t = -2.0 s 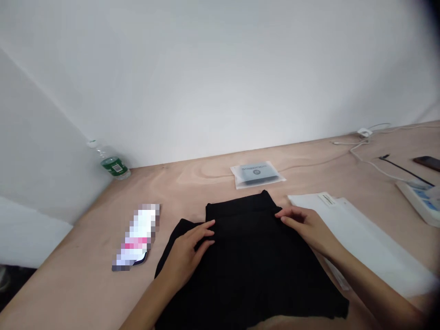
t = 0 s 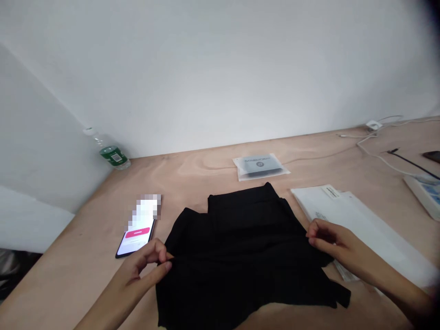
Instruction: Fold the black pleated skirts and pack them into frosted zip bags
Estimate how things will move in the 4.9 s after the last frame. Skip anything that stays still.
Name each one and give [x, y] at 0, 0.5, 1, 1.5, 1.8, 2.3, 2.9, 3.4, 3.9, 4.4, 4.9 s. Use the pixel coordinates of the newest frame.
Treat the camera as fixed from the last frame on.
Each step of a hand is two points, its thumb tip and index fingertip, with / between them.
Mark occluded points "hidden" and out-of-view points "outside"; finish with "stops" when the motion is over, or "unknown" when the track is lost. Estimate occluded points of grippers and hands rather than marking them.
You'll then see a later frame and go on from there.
black pleated skirt: [244, 238] [247, 243] [245, 245] [236, 243] [232, 243] [216, 245] [233, 233] [236, 234] [240, 236] [240, 235] [241, 232]
left hand: [170, 261]/[165, 266] outside/[212, 299] [205, 254]/[201, 233] [187, 231]/[177, 220] [183, 235]/[174, 225] [167, 256]/[156, 245] [251, 260]/[263, 257] [224, 237]/[203, 218] [227, 250]/[228, 225] [226, 262]/[237, 248] [237, 260]/[247, 258]
right hand: [312, 240]/[314, 243] [310, 249]/[319, 255] [293, 222]/[291, 221] [290, 227]/[283, 212] [276, 236]/[265, 229] [248, 248]/[231, 242] [247, 229]/[246, 216] [262, 231]/[255, 220] [263, 228]/[262, 224] [260, 237]/[257, 219] [248, 248]/[239, 221]

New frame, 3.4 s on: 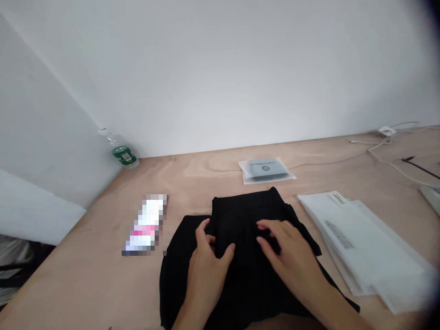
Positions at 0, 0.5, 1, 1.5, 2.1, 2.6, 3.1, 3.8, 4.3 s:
black pleated skirt: [241, 238] [246, 240] [245, 239] [246, 236] [245, 237] [246, 238] [246, 238] [245, 235] [257, 237]
frosted zip bag: [342, 233] [342, 233] [342, 233] [342, 233] [336, 226] [291, 208] [229, 218] [202, 199] [222, 206]
left hand: [229, 241]/[209, 220] [232, 254]/[234, 229] [231, 265]/[242, 253] [241, 264]/[252, 263] [237, 269]/[253, 259] [246, 268]/[253, 249] [208, 242]/[224, 225] [194, 221]/[200, 199] [218, 239]/[230, 210]
right hand: [267, 237]/[260, 225] [269, 234]/[267, 230] [265, 242]/[262, 224] [252, 253]/[244, 225] [312, 233]/[313, 223] [293, 244]/[281, 217] [263, 256]/[241, 241] [249, 229]/[255, 210] [262, 216]/[260, 211]

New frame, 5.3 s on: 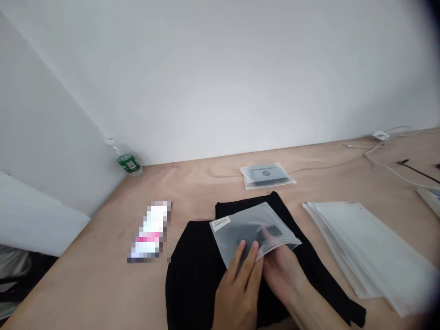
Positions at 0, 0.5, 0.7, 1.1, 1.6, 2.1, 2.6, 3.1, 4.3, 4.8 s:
black pleated skirt: [253, 238] [252, 242] [254, 243] [253, 245] [248, 249] [253, 255] [247, 250] [248, 254] hidden hidden
frosted zip bag: [253, 234] [252, 239] [254, 240] [253, 243] [248, 247] [253, 254] [247, 250] [248, 254] [268, 171] [268, 171]
left hand: [250, 275]/[265, 257] [245, 267]/[251, 270] [236, 275]/[241, 278] [213, 281]/[224, 281] [206, 279]/[216, 282] [239, 299]/[232, 250] [268, 271]/[248, 226] [234, 248]/[232, 224] [224, 204]/[219, 202] [218, 203]/[217, 204]
right hand: [260, 229]/[254, 230] [247, 242]/[242, 216] [234, 258]/[230, 226] [233, 282]/[225, 275] [259, 279]/[258, 286] [288, 283]/[274, 249] [253, 267]/[250, 227] [265, 292]/[252, 275] [272, 191]/[272, 186] [282, 195]/[280, 194]

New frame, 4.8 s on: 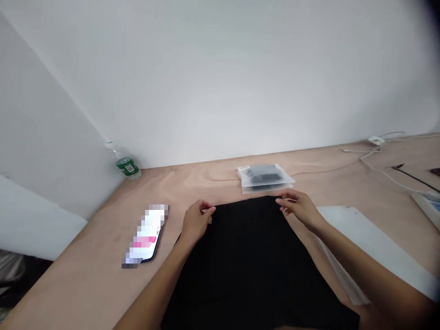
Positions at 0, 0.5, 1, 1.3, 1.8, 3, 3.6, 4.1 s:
black pleated skirt: [251, 261] [253, 264] [250, 272] [246, 256] [242, 260] [235, 252] [242, 248] [250, 250]
left hand: [215, 208]/[213, 209] [217, 249]/[224, 247] outside [176, 266]/[178, 261] [178, 261]/[173, 249] [236, 270]/[239, 270] [228, 253]/[209, 233] [246, 271]/[258, 250]
right hand: [278, 200]/[276, 199] [302, 235]/[285, 230] [331, 320]/[323, 327] [308, 250]/[306, 253] [297, 240]/[295, 229] [244, 250]/[239, 239] [259, 256]/[253, 243] [272, 240]/[268, 233]

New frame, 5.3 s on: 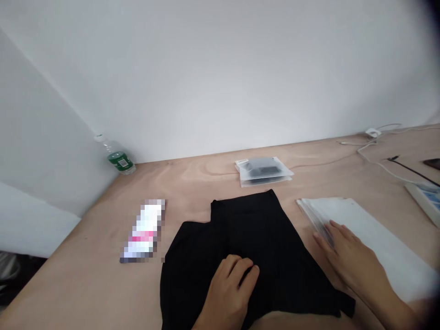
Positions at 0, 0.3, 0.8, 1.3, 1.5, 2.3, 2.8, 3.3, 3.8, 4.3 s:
black pleated skirt: [247, 243] [247, 244] [247, 244] [248, 241] [263, 248] [256, 232] [242, 235] [244, 246] stops
frosted zip bag: [333, 229] [308, 205] [217, 212] [209, 207] [208, 208] [239, 217] [239, 232] [244, 243] stops
left hand: [247, 274]/[261, 269] [246, 276]/[259, 263] [208, 245]/[212, 228] [197, 240]/[201, 217] [199, 239]/[206, 216] [239, 262]/[259, 227] [223, 278]/[252, 259] [233, 269]/[242, 265] [217, 277]/[222, 280] [192, 282]/[202, 279]
right hand: [321, 236]/[323, 225] [300, 241]/[294, 215] [272, 237]/[271, 224] [252, 232]/[258, 216] [268, 236]/[264, 228] [255, 222]/[251, 213] [246, 222]/[237, 219] [260, 292]/[250, 283] [223, 264]/[222, 229] [206, 289]/[202, 287]

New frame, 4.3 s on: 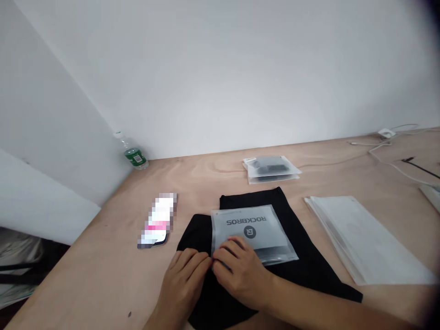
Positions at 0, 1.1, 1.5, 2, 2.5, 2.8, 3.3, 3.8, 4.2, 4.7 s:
black pleated skirt: [252, 238] [247, 242] [247, 240] [250, 241] [272, 150] [270, 162] hidden hidden hidden hidden
frosted zip bag: [252, 236] [246, 242] [246, 240] [249, 238] [273, 150] [270, 161] stops
left hand: [205, 265]/[213, 263] [269, 255]/[253, 217] [254, 252]/[240, 215] [214, 221]/[213, 204] [214, 224]/[215, 210] [220, 215]/[222, 210] [223, 194]/[219, 190] [224, 229]/[228, 227] [217, 251]/[227, 242] [201, 300]/[197, 308]
right hand: [217, 273]/[213, 272] [251, 248]/[246, 218] [249, 250]/[247, 217] [270, 258]/[262, 258] [285, 158]/[284, 157] [284, 174]/[278, 171] [278, 190]/[279, 189] [304, 223]/[294, 219] [315, 235]/[297, 227] [339, 283]/[334, 288]

